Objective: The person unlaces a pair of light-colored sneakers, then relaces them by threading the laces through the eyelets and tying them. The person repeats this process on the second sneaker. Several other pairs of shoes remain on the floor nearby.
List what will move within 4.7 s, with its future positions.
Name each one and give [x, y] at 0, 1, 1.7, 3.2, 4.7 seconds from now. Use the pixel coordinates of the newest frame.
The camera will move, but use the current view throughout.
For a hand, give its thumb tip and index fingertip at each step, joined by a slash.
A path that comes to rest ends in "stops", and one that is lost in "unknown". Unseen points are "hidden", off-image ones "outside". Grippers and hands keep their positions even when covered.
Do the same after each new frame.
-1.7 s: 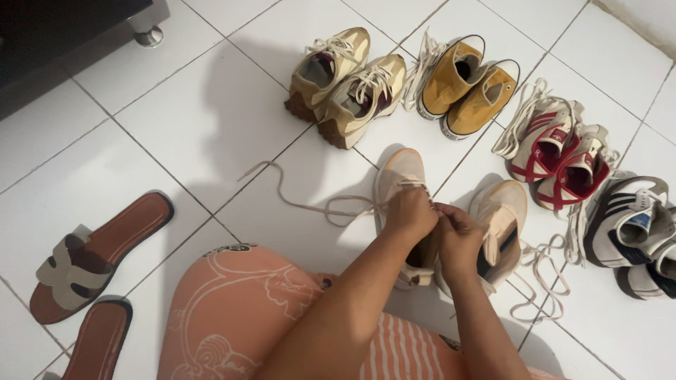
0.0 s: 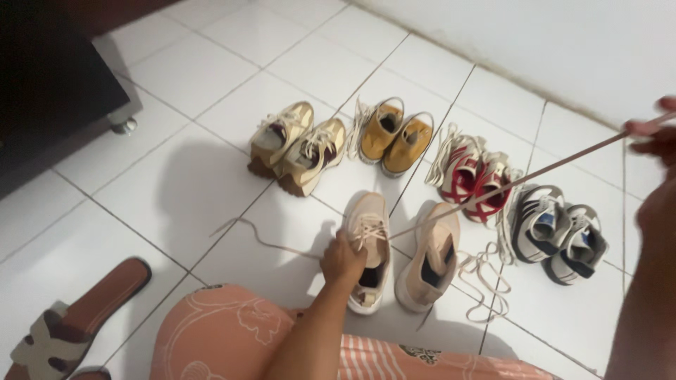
pale peach sneaker: [367, 251] outside outside [461, 242] [363, 218]
pale peach shoelace: hidden [643, 277] outside [457, 234] [368, 203]
left hand: [362, 250]/[343, 231] [519, 323]/[486, 284] [548, 378]/outside [435, 264]/[429, 257] [359, 212]/[353, 215]

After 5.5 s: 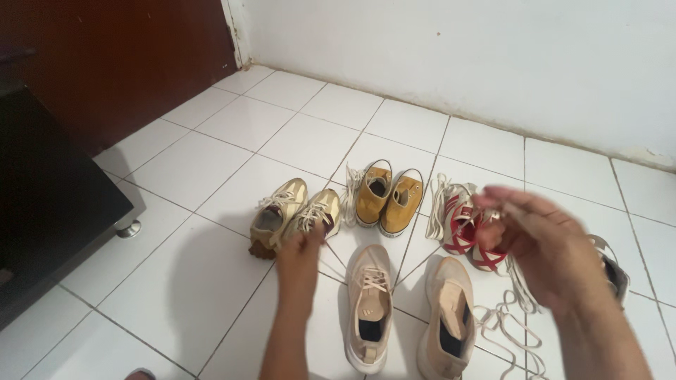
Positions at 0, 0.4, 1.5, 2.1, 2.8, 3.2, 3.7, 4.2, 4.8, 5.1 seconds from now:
pale peach sneaker: [369, 306] [369, 306] [355, 294] [356, 297] [364, 297] [364, 296] [369, 298] [369, 297] [365, 300] [361, 304]
pale peach shoelace: [373, 279] [364, 280] [344, 284] [339, 283] [345, 281] [363, 278] [361, 281] [362, 280] [356, 283] [358, 286]
left hand: [319, 227]/[323, 246] [310, 249]/[297, 230] [358, 310]/[356, 302] [356, 304]/[354, 295] [355, 298]/[353, 293] [356, 297]/[353, 289] [352, 295]/[352, 292] [354, 294]/[356, 291] [355, 296]/[357, 294] [356, 299]/[354, 299]
right hand: [513, 206]/[490, 196] [478, 173]/[469, 169] [363, 289]/[360, 286] [360, 291]/[360, 290] [359, 287]/[355, 286] [366, 261]/[366, 260] [368, 290]/[368, 288] [366, 289]/[365, 285] [363, 291]/[364, 289] [361, 307]/[366, 300]

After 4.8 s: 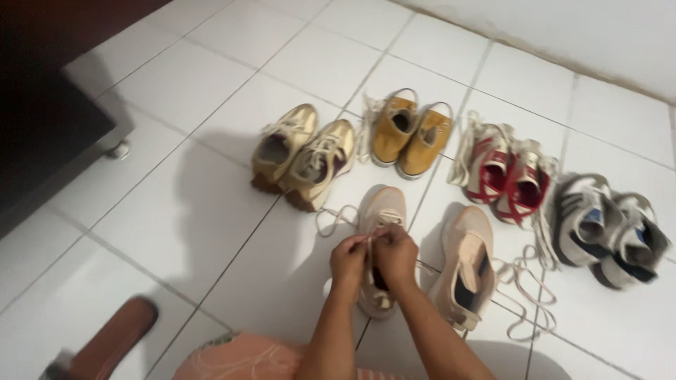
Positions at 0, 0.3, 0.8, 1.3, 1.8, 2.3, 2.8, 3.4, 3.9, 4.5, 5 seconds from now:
pale peach shoelace: [370, 228] [373, 231] [359, 228] [360, 241] [380, 231] [390, 228] [396, 231] [392, 235] [380, 231] stops
left hand: [367, 240]/[369, 238] [368, 244]/[365, 243] [264, 168]/[277, 169] [287, 211]/[281, 192] [367, 233]/[366, 229] [293, 179]/[310, 166] [283, 174]/[285, 152] [397, 239]/[403, 235] [401, 252]/[398, 247] stops
right hand: [378, 238]/[379, 235] [377, 256]/[384, 249] [368, 277]/[376, 279] [366, 280]/[376, 266] [364, 284]/[372, 262] [357, 288]/[366, 262] [359, 282]/[369, 261] [407, 250]/[410, 246] [410, 254]/[406, 247] stops

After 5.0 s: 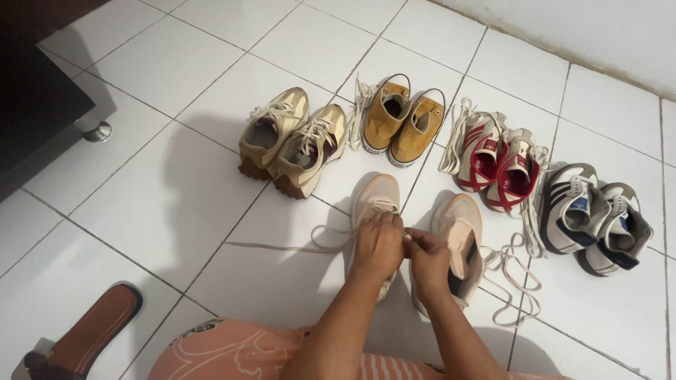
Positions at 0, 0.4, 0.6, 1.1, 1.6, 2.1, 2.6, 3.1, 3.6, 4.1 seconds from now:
pale peach sneaker: [375, 230] [375, 229] [375, 229] [376, 231] [380, 233] [388, 227] [384, 236] [387, 240] [387, 242] [423, 212]
pale peach shoelace: [380, 213] [379, 211] [379, 212] [382, 215] [386, 214] [397, 211] [392, 216] [395, 222] [395, 222] [424, 207]
left hand: [401, 238]/[397, 228] [400, 232]/[394, 222] [399, 232]/[393, 229] [398, 232]/[398, 233] [397, 232]/[400, 226] [379, 249]/[353, 210] [373, 245]/[360, 223] [376, 242]/[368, 236] [375, 247]/[365, 235] [390, 231]/[382, 220]
right hand: [408, 239]/[407, 230] [406, 240]/[403, 230] [406, 236]/[402, 230] [407, 239]/[400, 231] [411, 231]/[408, 229] [559, 162]/[553, 166] [632, 181]/[642, 168] [405, 251]/[415, 221] [402, 248]/[402, 233] [417, 266]/[436, 247]

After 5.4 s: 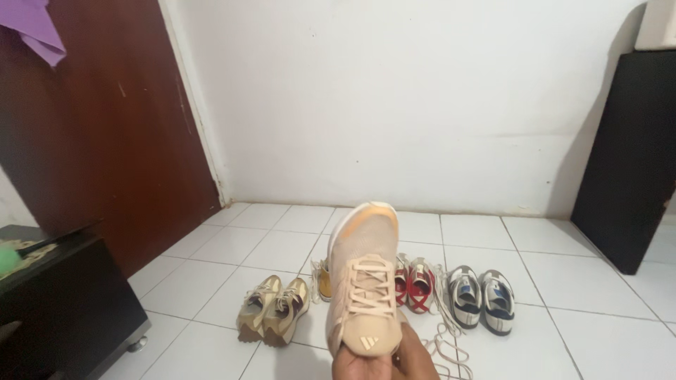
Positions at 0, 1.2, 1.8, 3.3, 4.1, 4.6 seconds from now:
pale peach sneaker: [365, 283] [382, 295] [357, 265] [328, 323] stops
pale peach shoelace: [371, 287] [395, 286] [357, 269] [329, 312] [335, 325] [325, 294]
left hand: [365, 321]/[366, 293] [368, 315]/[381, 295] [340, 283]/[354, 269] [312, 330]/[308, 328] [328, 336]/[325, 334] [323, 269]/[328, 266]
right hand: [387, 340]/[391, 306] [348, 342]/[347, 331] [379, 298]/[379, 298] [377, 247]/[372, 244] [344, 324]/[340, 324] [327, 290]/[320, 290]

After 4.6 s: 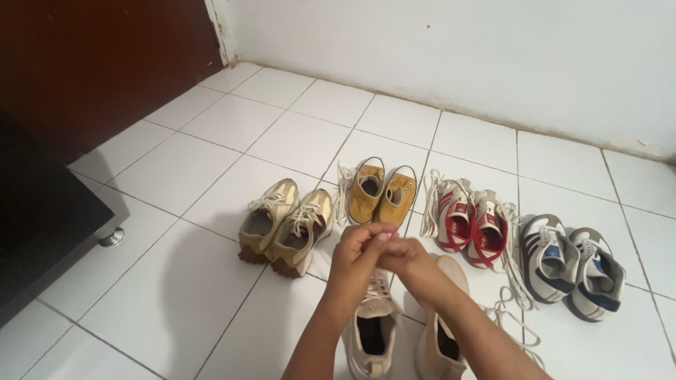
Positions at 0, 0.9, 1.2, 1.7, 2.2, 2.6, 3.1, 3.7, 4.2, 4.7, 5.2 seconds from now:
pale peach shoelace: [377, 274] [395, 246] [386, 260] [385, 269] [383, 276] [377, 288] [375, 290] [378, 286] [371, 286] [374, 290] [381, 296]
left hand: [383, 235]/[391, 228] [401, 256]/[405, 270] [373, 237]/[378, 253] [377, 235]/[381, 257] [342, 247]/[348, 256] [345, 289]/[349, 275] [348, 283]/[343, 291] [372, 282]/[382, 278] [360, 269]/[362, 269] [372, 287]/[370, 282] [369, 288]/[369, 286]
right hand: [377, 261]/[366, 258] [403, 215]/[389, 203] [414, 243]/[407, 244] [390, 262]/[389, 250] [445, 265]/[445, 268] [420, 297]/[408, 282] [413, 293]/[412, 299] [380, 275]/[374, 271] [380, 283]/[377, 277] [372, 291]/[378, 285] [378, 279]/[378, 281]

